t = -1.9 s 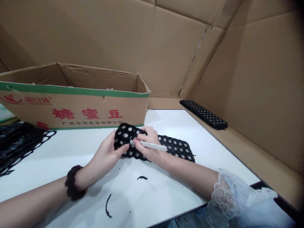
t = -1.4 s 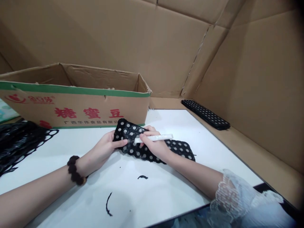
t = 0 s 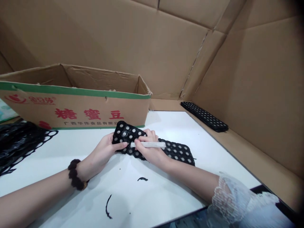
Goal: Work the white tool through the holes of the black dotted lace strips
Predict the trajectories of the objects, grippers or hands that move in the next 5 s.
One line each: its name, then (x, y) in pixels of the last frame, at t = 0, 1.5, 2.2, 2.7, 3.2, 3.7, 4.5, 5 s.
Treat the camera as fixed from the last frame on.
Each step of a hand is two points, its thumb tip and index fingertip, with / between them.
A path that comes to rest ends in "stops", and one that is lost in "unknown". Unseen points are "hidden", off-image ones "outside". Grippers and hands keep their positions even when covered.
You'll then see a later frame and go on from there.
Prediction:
white pen-shaped tool: (148, 144) (153, 142) (149, 143) (150, 142) (142, 144) (155, 137) (157, 136) (157, 135)
left hand: (129, 144)/(132, 137) (130, 141)/(127, 133) (128, 143)/(125, 135) (128, 143)/(124, 136) (130, 144)/(126, 137) (119, 130)/(117, 128) (129, 140)/(135, 133) (127, 142)/(133, 130)
right hand: (136, 139)/(138, 150) (138, 139)/(139, 144) (136, 142)/(136, 145) (138, 140)/(137, 144) (132, 142)/(133, 144) (142, 133)/(147, 141) (145, 132)/(144, 140) (147, 131)/(142, 138)

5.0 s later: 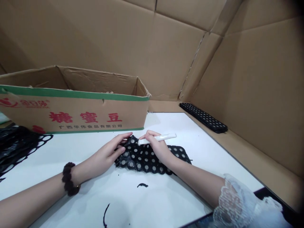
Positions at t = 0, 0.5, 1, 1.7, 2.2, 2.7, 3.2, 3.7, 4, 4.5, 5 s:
white pen-shaped tool: (157, 139) (159, 137) (161, 136) (160, 137) (156, 142) (153, 144) (152, 147) (147, 165) (153, 146) (150, 146) (151, 149)
black dotted lace strip: (150, 157) (152, 158) (153, 159) (151, 158) (148, 162) (143, 167) (142, 169) (143, 167) (142, 165) stops
left hand: (126, 147)/(132, 134) (126, 156)/(134, 141) (125, 152)/(133, 145) (124, 148)/(131, 136) (128, 152)/(132, 142) (120, 149)/(121, 155) (127, 153)/(118, 159) (127, 154)/(121, 161) (126, 147)/(124, 155) (125, 146)/(122, 156) (127, 151)/(121, 159)
right hand: (146, 135)/(142, 142) (149, 135)/(146, 141) (149, 134)/(149, 140) (149, 133)/(149, 140) (144, 137)/(144, 147) (140, 140)/(141, 150) (137, 143)/(141, 153) (130, 151)/(135, 157) (138, 140)/(143, 151) (137, 141)/(139, 152) (133, 144)/(138, 155)

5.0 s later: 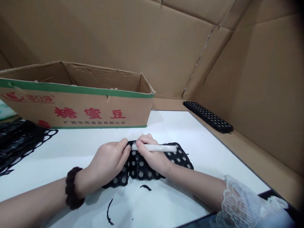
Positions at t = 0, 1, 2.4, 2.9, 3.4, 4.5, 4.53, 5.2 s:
white pen-shaped tool: (154, 148) (153, 150) (155, 150) (149, 153) (148, 153) (157, 138) (156, 138) (146, 127)
black dotted lace strip: (146, 162) (143, 164) (142, 160) (142, 157) (141, 156) (149, 152) (149, 152) (146, 155)
left hand: (130, 148)/(124, 155) (129, 146)/(125, 153) (129, 154)/(129, 156) (128, 153)/(130, 151) (122, 150)/(127, 142) (125, 154)/(124, 159) (124, 154)/(124, 158) (121, 157)/(120, 159)
right hand: (136, 142)/(141, 152) (136, 143)/(143, 150) (137, 145)/(143, 153) (133, 148)/(137, 153) (133, 146)/(137, 153) (138, 141)/(140, 142) (137, 141)/(139, 143) (134, 133)/(135, 139)

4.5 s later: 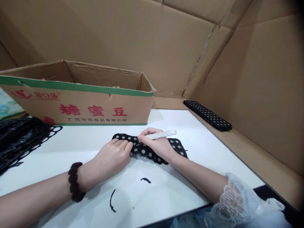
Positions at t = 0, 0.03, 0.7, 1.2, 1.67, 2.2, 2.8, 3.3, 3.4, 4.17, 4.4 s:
white pen-shaped tool: (157, 135) (156, 135) (146, 124) (146, 132) (147, 133) (144, 135) (142, 135) (143, 138) (143, 138) (145, 145) (144, 148)
black dotted lace strip: (149, 148) (149, 148) (146, 150) (147, 149) (147, 150) (146, 151) (145, 151) (143, 152) stops
left hand: (127, 150)/(125, 154) (126, 150)/(125, 154) (123, 153)/(121, 155) (119, 153)/(117, 155) (119, 152)/(117, 155) (119, 155)/(117, 158) (121, 154)/(117, 155) (120, 154)/(112, 157) (121, 154)/(112, 157) (122, 155)/(114, 155) (122, 154)/(123, 154)
right hand: (139, 137)/(141, 139) (138, 138)/(140, 139) (135, 130)/(136, 136) (135, 138)/(138, 138) (135, 139)/(140, 139) (134, 142)/(138, 141) (130, 141)/(135, 142) (133, 146)/(137, 144) (134, 147)/(137, 145) (133, 152)/(138, 150) (131, 154)/(135, 152)

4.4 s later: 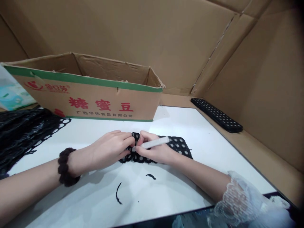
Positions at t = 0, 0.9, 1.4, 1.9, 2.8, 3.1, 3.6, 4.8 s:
white pen-shaped tool: (151, 144) (151, 141) (151, 141) (153, 137) (153, 140) (153, 140) (153, 139) (149, 147)
left hand: (128, 148)/(129, 148) (129, 151)/(127, 155) (130, 161)/(128, 152) (127, 149)/(124, 149) (124, 151)/(120, 157) (124, 152)/(120, 157) (123, 151)/(117, 157) (125, 149)/(128, 147)
right hand: (137, 149)/(141, 147) (139, 148)/(143, 146) (137, 147)/(143, 145) (138, 138)/(144, 141) (139, 143)/(146, 145) (140, 143)/(147, 145) (140, 141)/(147, 144) (134, 149)/(140, 150)

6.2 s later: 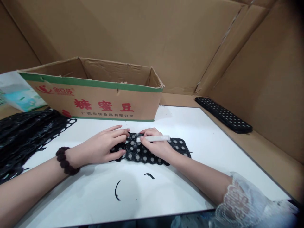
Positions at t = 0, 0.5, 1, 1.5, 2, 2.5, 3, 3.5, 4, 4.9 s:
white pen-shaped tool: (153, 139) (153, 140) (154, 136) (156, 137) (157, 141) (156, 142) (148, 144) (153, 137) stops
black dotted lace strip: (148, 149) (148, 150) (146, 149) (147, 150) (147, 153) (139, 156) (140, 156) (138, 154) (137, 155) (135, 154)
left hand: (124, 151)/(124, 146) (121, 151)/(125, 148) (121, 153)/(119, 153) (123, 154)/(121, 153) (127, 157)/(132, 133) (123, 139)/(120, 142) (127, 151)/(120, 156) (123, 140)/(112, 145) (125, 145)/(120, 151) (124, 142)/(120, 147)
right hand: (142, 138)/(146, 143) (140, 138)/(144, 143) (142, 136)/(146, 142) (145, 136)/(147, 141) (143, 139)/(148, 145) (141, 139)/(146, 145) (135, 141)/(137, 145) (141, 137)/(146, 149) (139, 136)/(144, 151) (140, 132)/(146, 146)

